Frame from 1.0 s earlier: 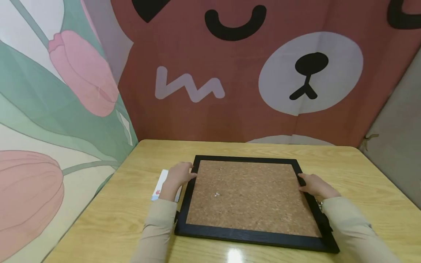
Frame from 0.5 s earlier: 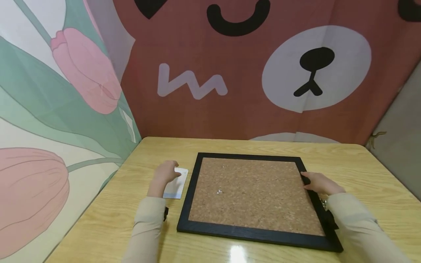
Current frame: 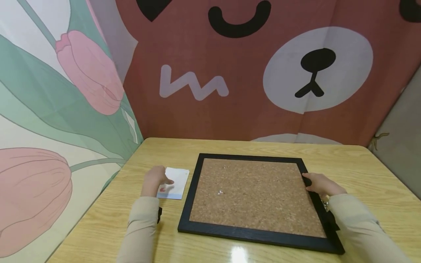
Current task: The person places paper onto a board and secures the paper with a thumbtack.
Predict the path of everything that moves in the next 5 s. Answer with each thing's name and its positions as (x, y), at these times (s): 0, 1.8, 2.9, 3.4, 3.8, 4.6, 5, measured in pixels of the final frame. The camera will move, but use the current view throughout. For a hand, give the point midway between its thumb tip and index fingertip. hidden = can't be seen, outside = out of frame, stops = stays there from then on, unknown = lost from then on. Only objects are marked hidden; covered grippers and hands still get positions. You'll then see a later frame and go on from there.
white note paper with blue edge: (173, 183) (174, 183) (174, 169) (187, 166) (194, 170) (201, 168) (205, 169)
left hand: (170, 182) (169, 179) (166, 158) (181, 159) (190, 160) (196, 160) (200, 162)

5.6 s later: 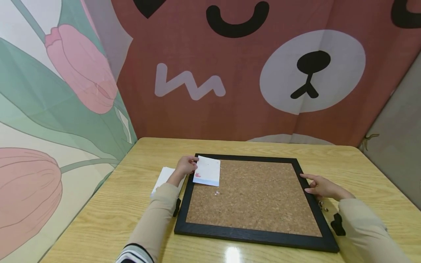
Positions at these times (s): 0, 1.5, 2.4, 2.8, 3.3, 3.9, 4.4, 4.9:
left hand: (200, 164) (205, 168) stops
right hand: (305, 184) (304, 183) (304, 183) (304, 183) (304, 183) (305, 183) (316, 189) (322, 202)

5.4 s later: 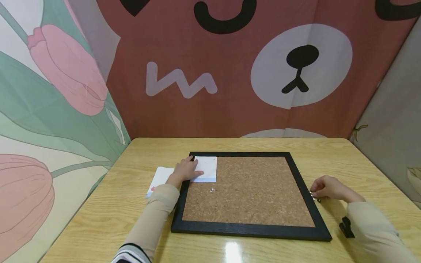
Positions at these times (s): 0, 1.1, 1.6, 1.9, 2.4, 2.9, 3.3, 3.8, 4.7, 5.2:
metal thumbtack: (312, 193) (308, 186) (296, 179) (289, 176) (278, 173) (267, 170) (261, 167) (253, 167) (242, 168) (238, 168)
right hand: (316, 195) (311, 189) (298, 180) (291, 177) (281, 174) (270, 170) (264, 167) (256, 167) (245, 167) (239, 168)

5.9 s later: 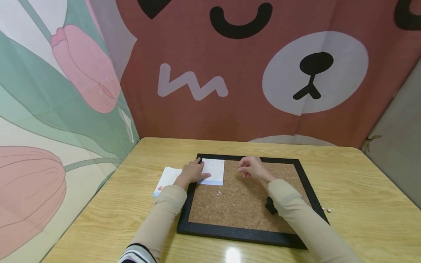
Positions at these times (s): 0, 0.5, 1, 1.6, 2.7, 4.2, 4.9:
metal thumbtack: (239, 170) (232, 169) (229, 168) (225, 168) (217, 164) (214, 166) (214, 166)
right hand: (241, 170) (235, 168) (231, 168) (226, 168) (218, 165) (214, 166) (214, 165)

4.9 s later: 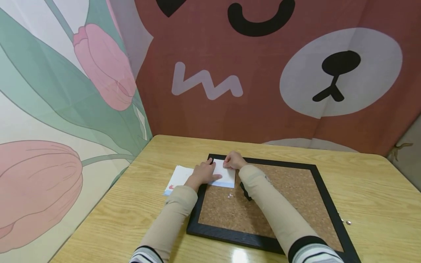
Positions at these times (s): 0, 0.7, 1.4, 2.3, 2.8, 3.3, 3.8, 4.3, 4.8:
left hand: (220, 170) (220, 170) (220, 170) (220, 170) (221, 170) (220, 170) (219, 170) (210, 171) (196, 174)
right hand: (225, 166) (226, 166) (226, 166) (225, 167) (226, 168) (228, 170) (232, 171) stops

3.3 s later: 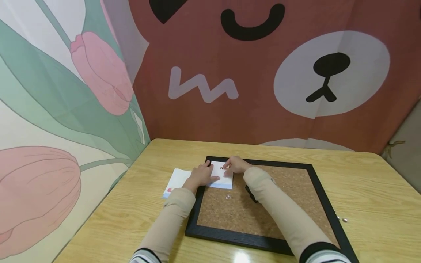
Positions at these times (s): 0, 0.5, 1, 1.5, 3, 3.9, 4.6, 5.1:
white note paper with blue edge: (178, 183) (178, 183) (178, 183) (178, 183) (186, 187) (188, 187) (186, 183) (185, 177)
left hand: (218, 172) (217, 171) (207, 173) (194, 176) (184, 185) (178, 176) (177, 173) (174, 167)

